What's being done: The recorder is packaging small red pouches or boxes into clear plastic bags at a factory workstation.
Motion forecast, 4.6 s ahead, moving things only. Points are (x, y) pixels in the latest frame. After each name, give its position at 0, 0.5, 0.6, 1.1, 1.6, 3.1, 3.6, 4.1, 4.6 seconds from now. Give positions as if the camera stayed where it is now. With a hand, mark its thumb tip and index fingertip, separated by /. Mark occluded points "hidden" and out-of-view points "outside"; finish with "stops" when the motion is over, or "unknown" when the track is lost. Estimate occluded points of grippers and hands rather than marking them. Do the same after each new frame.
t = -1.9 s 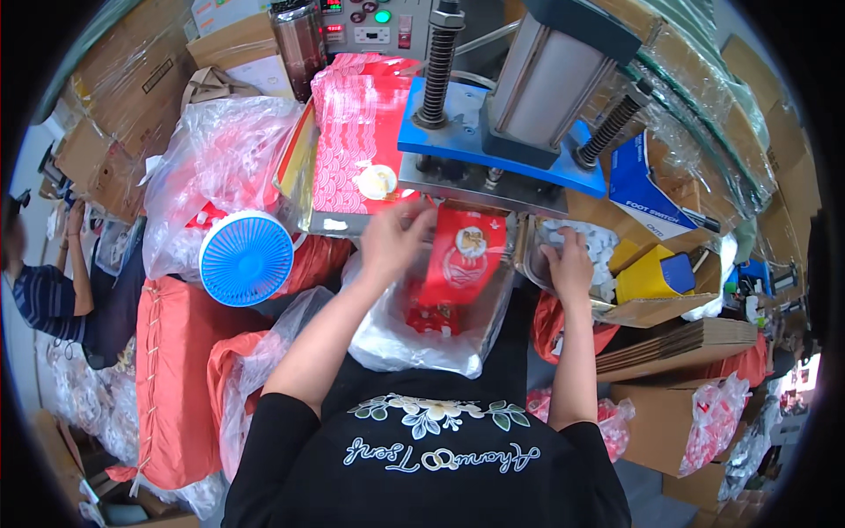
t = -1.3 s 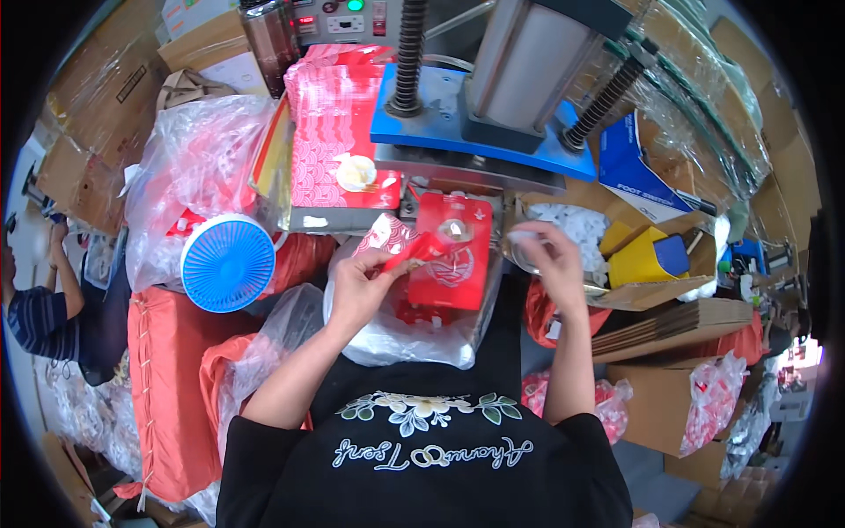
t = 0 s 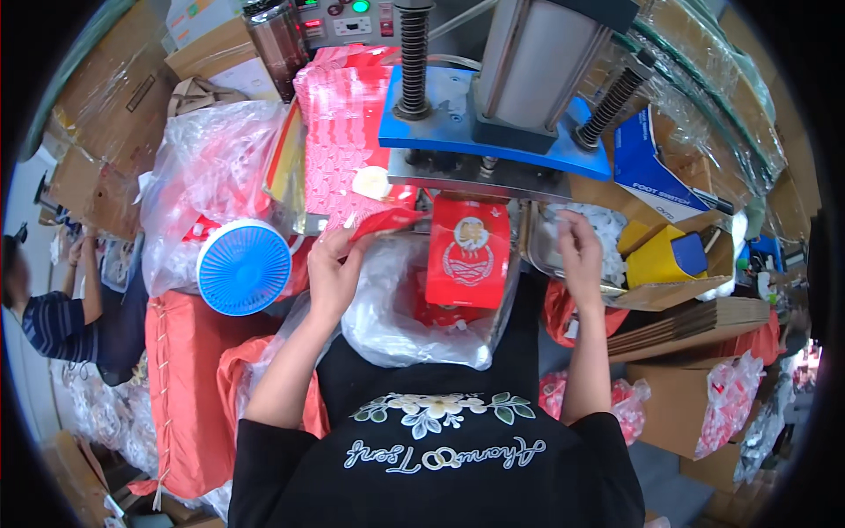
red printed pouch: (374, 220) (454, 281) (454, 263) (461, 250) (461, 250) hidden hidden hidden hidden
red printed pouch: (359, 180) (359, 180) (359, 180) (359, 180) (406, 239) (466, 251) hidden hidden hidden
red printed pouch: hidden hidden hidden hidden (354, 176) (398, 241) (457, 274) (466, 248) (466, 248)
red printed pouch: hidden hidden hidden hidden hidden (357, 181) (357, 181) (357, 181) (407, 258)
white plastic spout: (562, 222) (476, 245) (467, 210) hidden hidden hidden hidden hidden hidden
white plastic spout: hidden hidden hidden (550, 234) (525, 232) hidden hidden hidden hidden
white plastic spout: hidden hidden hidden hidden hidden (522, 233) (470, 202) hidden hidden
white plastic spout: hidden hidden hidden hidden hidden hidden hidden (554, 251) (487, 258)
left hand: (362, 239)/(365, 231) (438, 278)/(438, 280) (446, 258)/(446, 261) (434, 215)/(426, 209) (395, 261)/(395, 254) (397, 261)/(397, 254) (446, 247)/(448, 253) (411, 209)/(380, 169) (416, 280)/(413, 275)
right hand: (559, 227)/(557, 219) (479, 255)/(474, 238) (502, 235)/(509, 205) (554, 241)/(557, 229) (523, 237)/(527, 223) (520, 241)/(526, 227) (529, 234)/(535, 212) (552, 258)/(553, 243) (487, 265)/(492, 250)

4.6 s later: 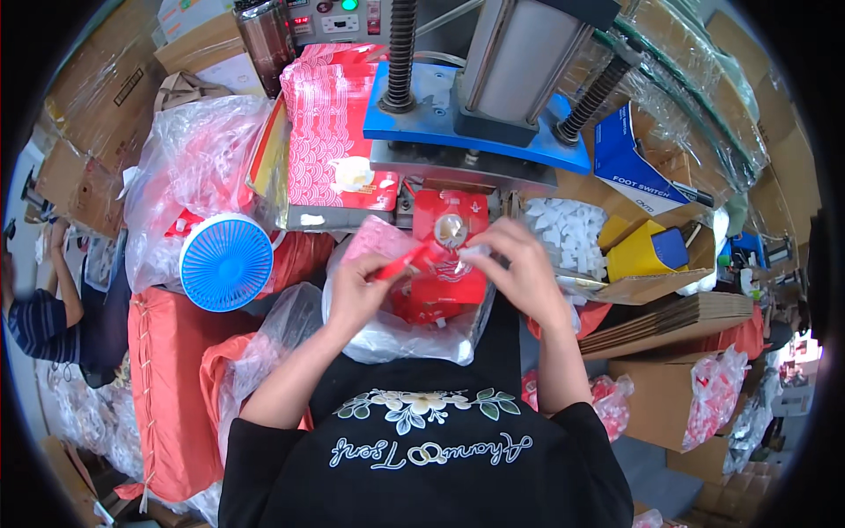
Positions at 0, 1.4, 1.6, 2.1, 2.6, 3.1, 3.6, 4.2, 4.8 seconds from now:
red printed pouch: (393, 252) (453, 247) hidden hidden hidden hidden hidden hidden hidden
red printed pouch: (343, 176) (384, 223) (414, 259) (452, 255) (450, 240) (450, 240) hidden hidden hidden
red printed pouch: hidden (343, 168) (343, 168) (343, 168) (355, 201) (426, 279) (454, 248) (455, 246) hidden
red printed pouch: hidden hidden hidden hidden hidden (341, 167) (341, 167) (350, 209) (442, 265)
white plastic spout: hidden (548, 234) (477, 252) (458, 189) (457, 193) (455, 197) hidden hidden hidden
white plastic spout: hidden hidden hidden hidden (534, 240) (466, 269) (456, 187) hidden hidden
white plastic spout: hidden hidden hidden hidden hidden hidden hidden (537, 226) (459, 208)
left hand: (402, 275)/(398, 269) (375, 245)/(375, 235) (414, 276)/(413, 270) (443, 230)/(447, 236) (371, 233)/(358, 191) (419, 294)/(420, 287) (442, 224)/(445, 235) (341, 233)/(344, 224) (436, 254)/(435, 260)
right hand: (473, 258)/(477, 244) (541, 230)/(546, 230) (483, 262)/(482, 240) (534, 230)/(541, 213) (532, 245)/(534, 232) (469, 270)/(467, 254) (538, 214)/(540, 202) (537, 228)/(538, 212) (499, 232)/(505, 204)

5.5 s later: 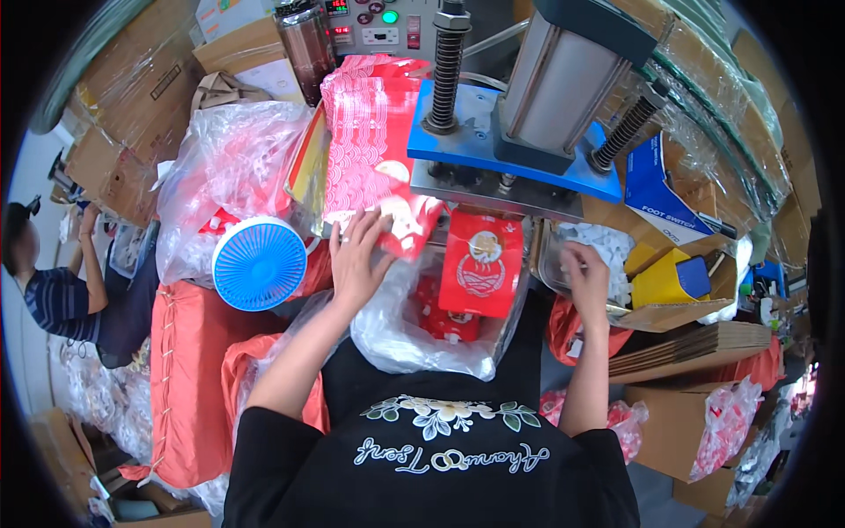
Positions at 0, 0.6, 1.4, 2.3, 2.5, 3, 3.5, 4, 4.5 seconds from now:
red printed pouch: (389, 218) (470, 291) (478, 265) hidden hidden hidden hidden hidden hidden
red printed pouch: hidden (375, 176) (375, 176) (457, 296) (463, 285) (475, 262) (475, 262) hidden hidden
red printed pouch: hidden hidden hidden (374, 189) (374, 189) (374, 189) (413, 244) (472, 272) (478, 261)
white plastic spout: (565, 253) (486, 260) hidden hidden hidden hidden hidden hidden hidden
white plastic spout: hidden hidden hidden (485, 274) (487, 240) hidden hidden hidden hidden
white plastic spout: hidden hidden hidden hidden hidden (557, 252) (515, 250) (485, 213) hidden
left hand: (395, 254)/(386, 218) (455, 295)/(456, 291) (472, 235)/(478, 245) (443, 296)/(444, 290) (452, 275)/(451, 280) (457, 226)/(453, 225) (409, 265)/(409, 259) (468, 258)/(466, 264) (417, 206)/(390, 167)
right hand: (569, 253)/(569, 244) (486, 265)/(481, 253) (567, 246)/(575, 234) (489, 283)/(489, 267) (502, 259)/(504, 232) (557, 257)/(560, 248) (518, 260)/(519, 240) (550, 243)/(560, 222) (561, 245)/(562, 239)

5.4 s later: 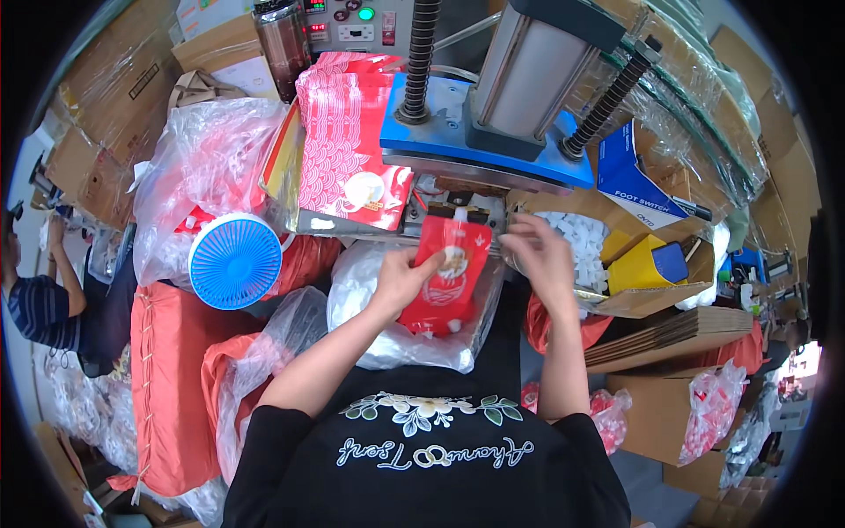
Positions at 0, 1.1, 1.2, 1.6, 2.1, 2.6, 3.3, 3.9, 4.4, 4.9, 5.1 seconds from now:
red printed pouch: (354, 190) (429, 294) (432, 294) (459, 255) (455, 255) hidden hidden hidden hidden hidden hidden
red printed pouch: hidden (354, 172) (354, 172) (354, 172) (362, 199) (419, 247) (447, 288) (435, 272) (450, 261) (454, 245) (454, 245)
red printed pouch: hidden hidden hidden hidden hidden (351, 170) (351, 170) (351, 170) (351, 170) (351, 176) (352, 206)
white plastic spout: hidden (457, 270) (457, 270) (465, 196) hidden hidden hidden hidden hidden hidden hidden
white plastic spout: hidden hidden hidden hidden hidden (522, 250) (484, 256) (472, 251) (465, 201) hidden hidden
left hand: (443, 259)/(440, 263) (419, 292)/(419, 287) (421, 292)/(421, 287) (449, 229)/(453, 237) (375, 235)/(362, 198) (407, 265)/(406, 261) (438, 282)/(437, 277) (422, 279)/(420, 277) (445, 244)/(445, 250) (381, 219)/(364, 183) (355, 240)/(355, 225)
right hand: (510, 239)/(517, 222) (460, 273)/(463, 257) (459, 273)/(460, 255) (577, 252)/(589, 244) (530, 248)/(534, 243) (522, 258)/(521, 244) (480, 263)/(481, 253) (470, 256)/(471, 239) (527, 224)/(533, 212) (535, 237)/(541, 223) (533, 240)/(537, 222)

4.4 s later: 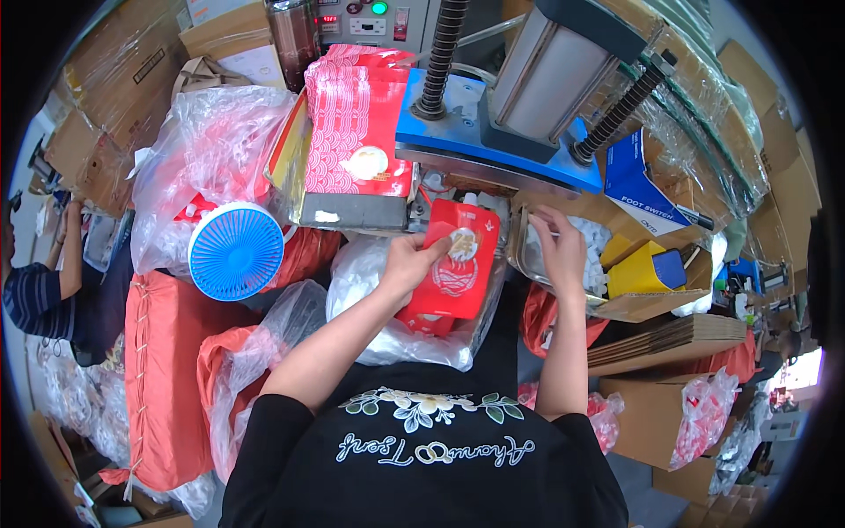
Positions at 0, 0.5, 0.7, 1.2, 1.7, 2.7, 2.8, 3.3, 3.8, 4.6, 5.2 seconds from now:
red printed pouch: (454, 259) (459, 242) (459, 242) hidden hidden hidden hidden hidden hidden hidden hidden
red printed pouch: (359, 164) (358, 169) (359, 199) (445, 289) (454, 255) hidden hidden hidden hidden hidden hidden
red printed pouch: hidden hidden (361, 159) (361, 159) (361, 159) (447, 277) (448, 269) (456, 251) (456, 251) hidden hidden
red printed pouch: hidden hidden hidden hidden hidden (360, 160) (360, 160) (360, 160) (392, 225) (460, 253) (456, 254)
red printed pouch: hidden hidden hidden hidden hidden hidden hidden hidden (360, 160) (360, 160) (364, 213)
white plastic spout: hidden (541, 231) (541, 235) (468, 255) hidden hidden hidden hidden hidden hidden hidden
white plastic spout: hidden hidden hidden hidden hidden (474, 245) (468, 213) hidden hidden hidden hidden
left hand: (449, 241)/(448, 247) (386, 214)/(370, 177) (359, 234)/(359, 219) (432, 283)/(431, 282) (444, 228)/(444, 229) (436, 277)/(436, 276) (444, 257)/(444, 260) (418, 203)/(410, 188) (384, 246)/(386, 240) (451, 228)/(454, 234) (361, 238)/(363, 232)
right hand: (531, 224)/(537, 212) (538, 238)/(544, 224) (536, 240)/(540, 222) (466, 264)/(469, 243) (522, 270)/(528, 257) (471, 260)/(476, 233) (500, 243)/(514, 216) (537, 266)/(542, 252) (529, 252)/(537, 237) (524, 260)/(531, 246) (519, 247)/(522, 235)

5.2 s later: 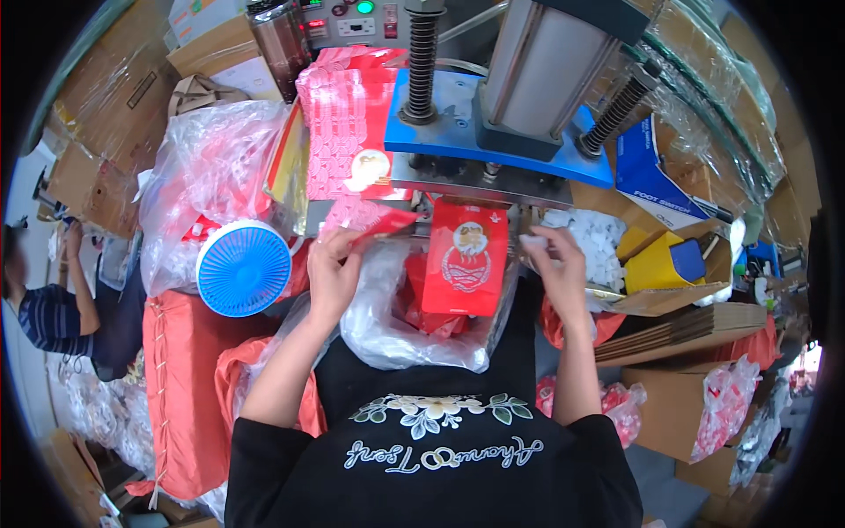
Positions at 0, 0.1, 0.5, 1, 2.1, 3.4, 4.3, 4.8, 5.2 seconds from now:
red printed pouch: (367, 220) (398, 241) (456, 278) (462, 254) hidden hidden hidden hidden hidden
red printed pouch: (359, 168) (359, 168) (359, 168) (359, 168) (455, 292) (466, 241) hidden hidden hidden
red printed pouch: hidden hidden hidden hidden (362, 167) (440, 290) (468, 258) (473, 254) hidden
red printed pouch: hidden hidden hidden hidden hidden (357, 163) (357, 163) (363, 211) (457, 294)
white plastic spout: (533, 243) (508, 246) (477, 235) hidden hidden hidden hidden hidden hidden
white plastic spout: hidden hidden hidden (548, 258) (483, 271) (472, 213) hidden hidden hidden
white plastic spout: hidden hidden hidden hidden hidden hidden hidden (550, 235) (473, 267)
left hand: (366, 246)/(367, 240) (394, 262)/(394, 257) (445, 273)/(443, 274) (442, 219)/(437, 217) (445, 293)/(444, 292) (427, 298)/(427, 291) (457, 233)/(461, 239) (358, 240)/(358, 229) (439, 301)/(438, 295)
right hand: (530, 246)/(533, 233) (507, 254)/(511, 237) (493, 256)/(498, 230) (550, 266)/(558, 251) (475, 283)/(476, 260) (480, 272)/(483, 257) (545, 238)/(547, 225) (546, 240)/(553, 228) (477, 272)/(481, 256)

